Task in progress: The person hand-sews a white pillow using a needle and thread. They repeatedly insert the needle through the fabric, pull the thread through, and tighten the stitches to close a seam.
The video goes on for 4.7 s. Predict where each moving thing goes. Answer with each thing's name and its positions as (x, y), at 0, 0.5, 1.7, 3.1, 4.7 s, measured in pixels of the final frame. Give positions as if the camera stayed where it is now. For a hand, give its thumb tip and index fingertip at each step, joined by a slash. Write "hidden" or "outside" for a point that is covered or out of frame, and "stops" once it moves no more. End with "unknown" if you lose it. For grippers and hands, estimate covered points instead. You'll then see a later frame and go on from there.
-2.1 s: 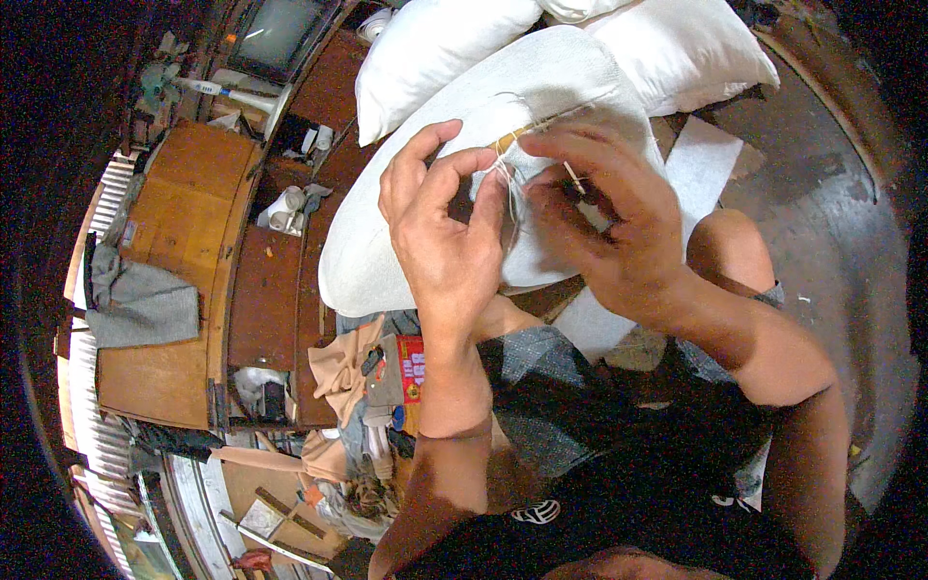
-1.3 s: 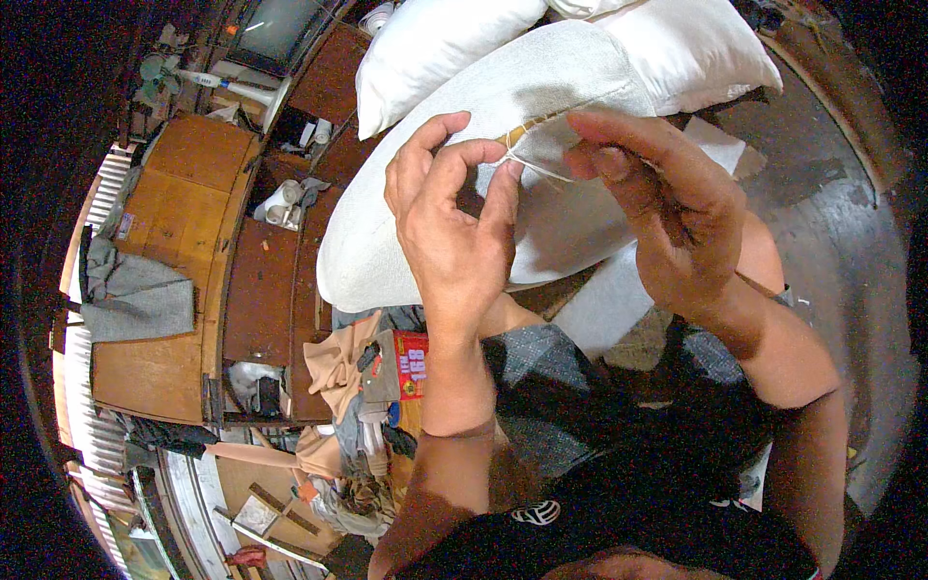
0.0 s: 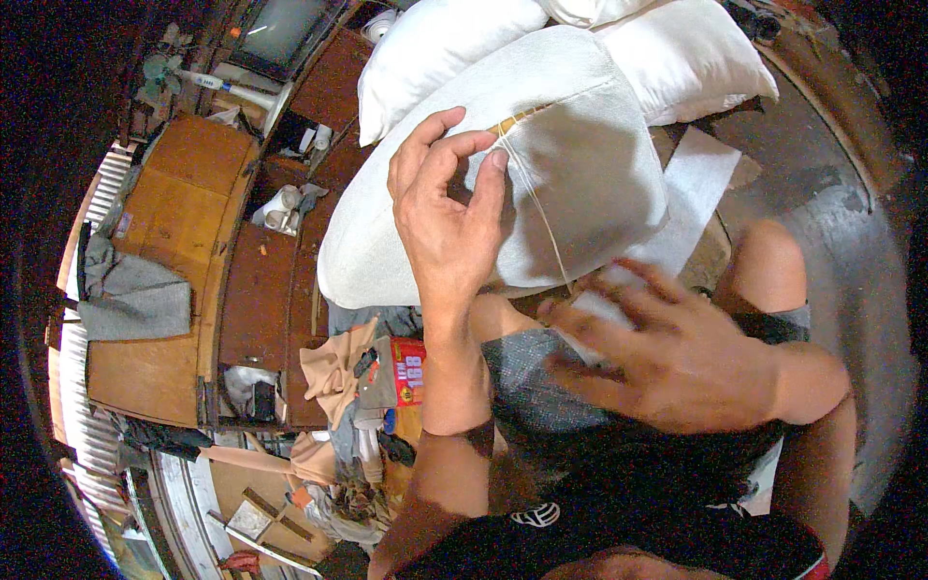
sewing needle with white thread: (574, 302) (673, 189) (529, 141) stops
left hand: (496, 160)/(486, 141) (500, 166)/(487, 149) (493, 167)/(485, 159) stops
right hand: (608, 388)/(572, 364) (661, 185)/(626, 161) (561, 159)/(542, 137) stops

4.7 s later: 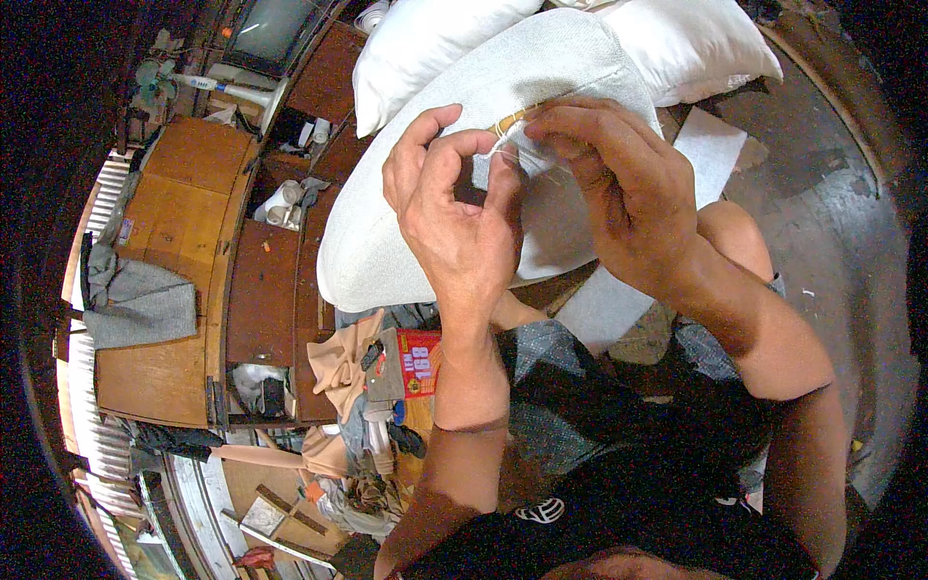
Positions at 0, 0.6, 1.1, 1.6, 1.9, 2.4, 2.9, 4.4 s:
sewing needle with white thread: (525, 128) (540, 117) (541, 115) (542, 117) (547, 116) (558, 113) (541, 123) (524, 133)
right hand: (566, 137)/(543, 123) (573, 121)/(552, 118) (566, 122)/(552, 112) (567, 113)/(548, 116) (568, 108)/(550, 115) (566, 105)/(546, 119) (569, 111)/(550, 112) (567, 119)/(548, 119)

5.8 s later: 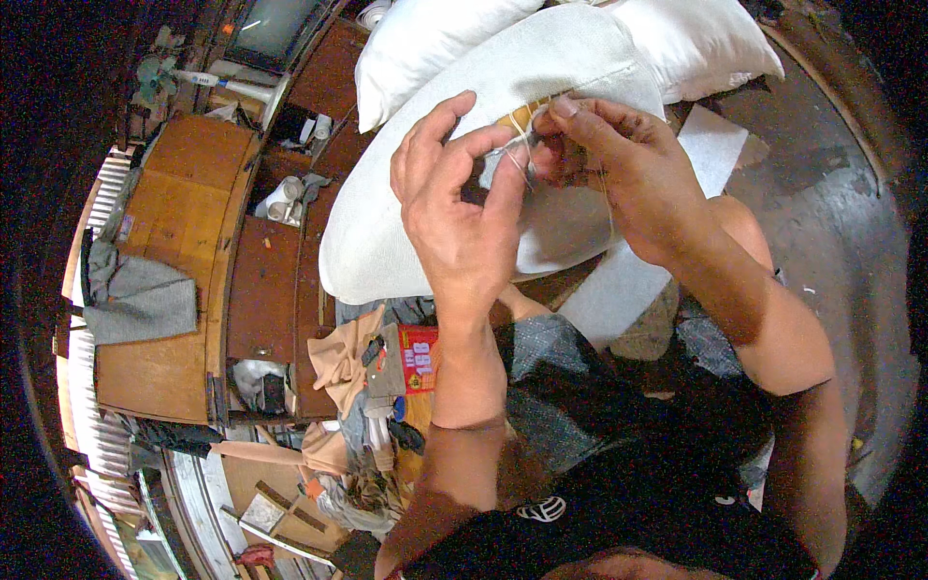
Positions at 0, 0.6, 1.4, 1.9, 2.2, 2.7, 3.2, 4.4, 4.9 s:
sewing needle with white thread: (522, 138) (436, 166) (224, 270) (152, 263) (140, 267) (492, 265) (528, 191) (375, 136) (385, 152)
left hand: (512, 157)/(504, 135) (418, 173)/(421, 160) (202, 303)/(212, 279) (133, 305)/(142, 290) (118, 309)/(126, 299) (495, 275)/(480, 245) (522, 201)/(532, 184) (351, 140)/(354, 128) (363, 158)/(371, 148)
right hand: (561, 102)/(536, 127) (570, 106)/(554, 62) (587, 105)/(564, 53) (595, 106)/(571, 60) (588, 105)/(573, 64) (601, 103)/(587, 72) (589, 110)/(548, 67) (567, 123)/(527, 85) (582, 105)/(556, 48)

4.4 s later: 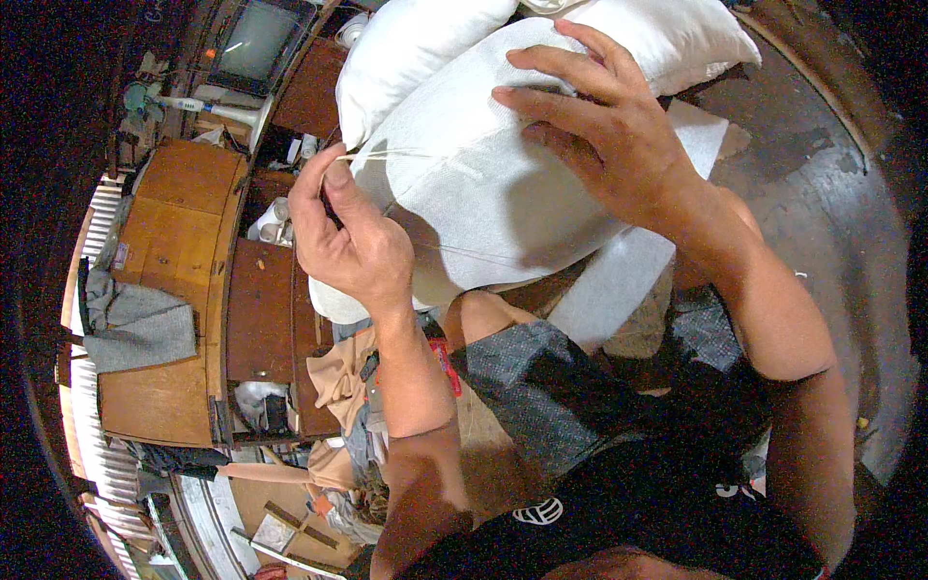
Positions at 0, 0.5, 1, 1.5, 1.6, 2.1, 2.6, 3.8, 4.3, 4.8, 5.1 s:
off-white cushion with open seam: (476, 180) (482, 175) (481, 175) (471, 176) (475, 177) (477, 176) (494, 171) (479, 151) (486, 154) (503, 184) (440, 207)
sewing needle with white thread: (355, 158) (366, 173) (374, 228) (333, 307) (317, 298) (335, 287) (483, 156) (483, 156) hidden hidden hidden
left hand: (332, 163)/(335, 151) (345, 180)/(353, 169) (348, 225)/(360, 215) (328, 324)/(341, 321) (290, 315)/(311, 321) (305, 298)/(324, 288) (413, 188)/(388, 157) (403, 120)/(394, 109) (340, 197)/(307, 168) (359, 225)/(303, 202) (397, 225)/(321, 197)
right hand: (542, 132)/(500, 97) (557, 112)/(526, 58) (563, 119)/(527, 69) (558, 116)/(511, 65) (560, 117)/(515, 68) (553, 107)/(519, 44) (571, 65)/(579, 48) (552, 3)/outside (468, 39)/(484, 10) (496, 30)/(497, 31) (566, 37)/(577, 12)

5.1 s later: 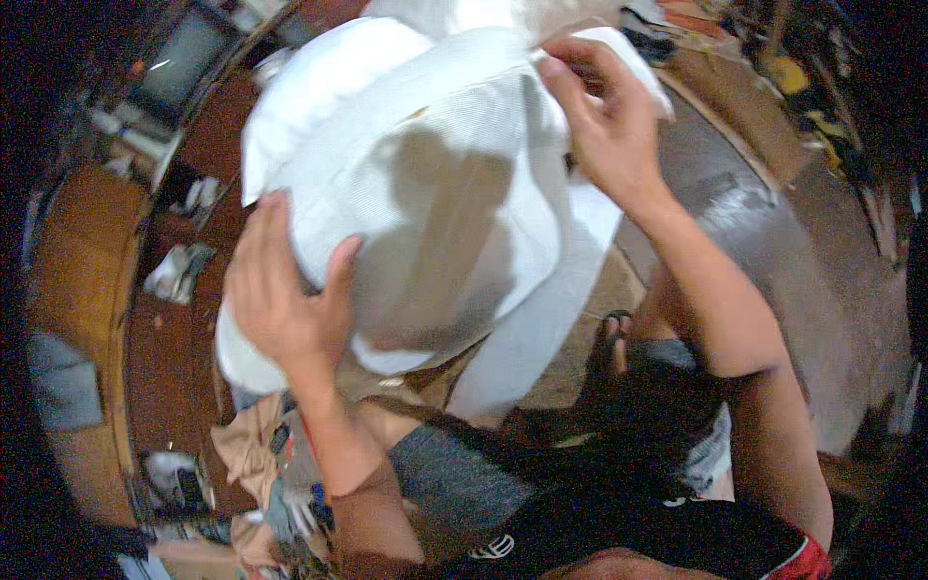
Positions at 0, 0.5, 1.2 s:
off-white cushion with open seam: (406, 210) (405, 233) (419, 236)
sewing needle with white thread: hidden (479, 160) (592, 178)
left hand: (351, 234)/(277, 195) (370, 243)/(298, 195) (408, 265)/(322, 211)
right hand: (540, 66)/(546, 49) (495, 168)/(501, 143) (620, 193)/(615, 191)

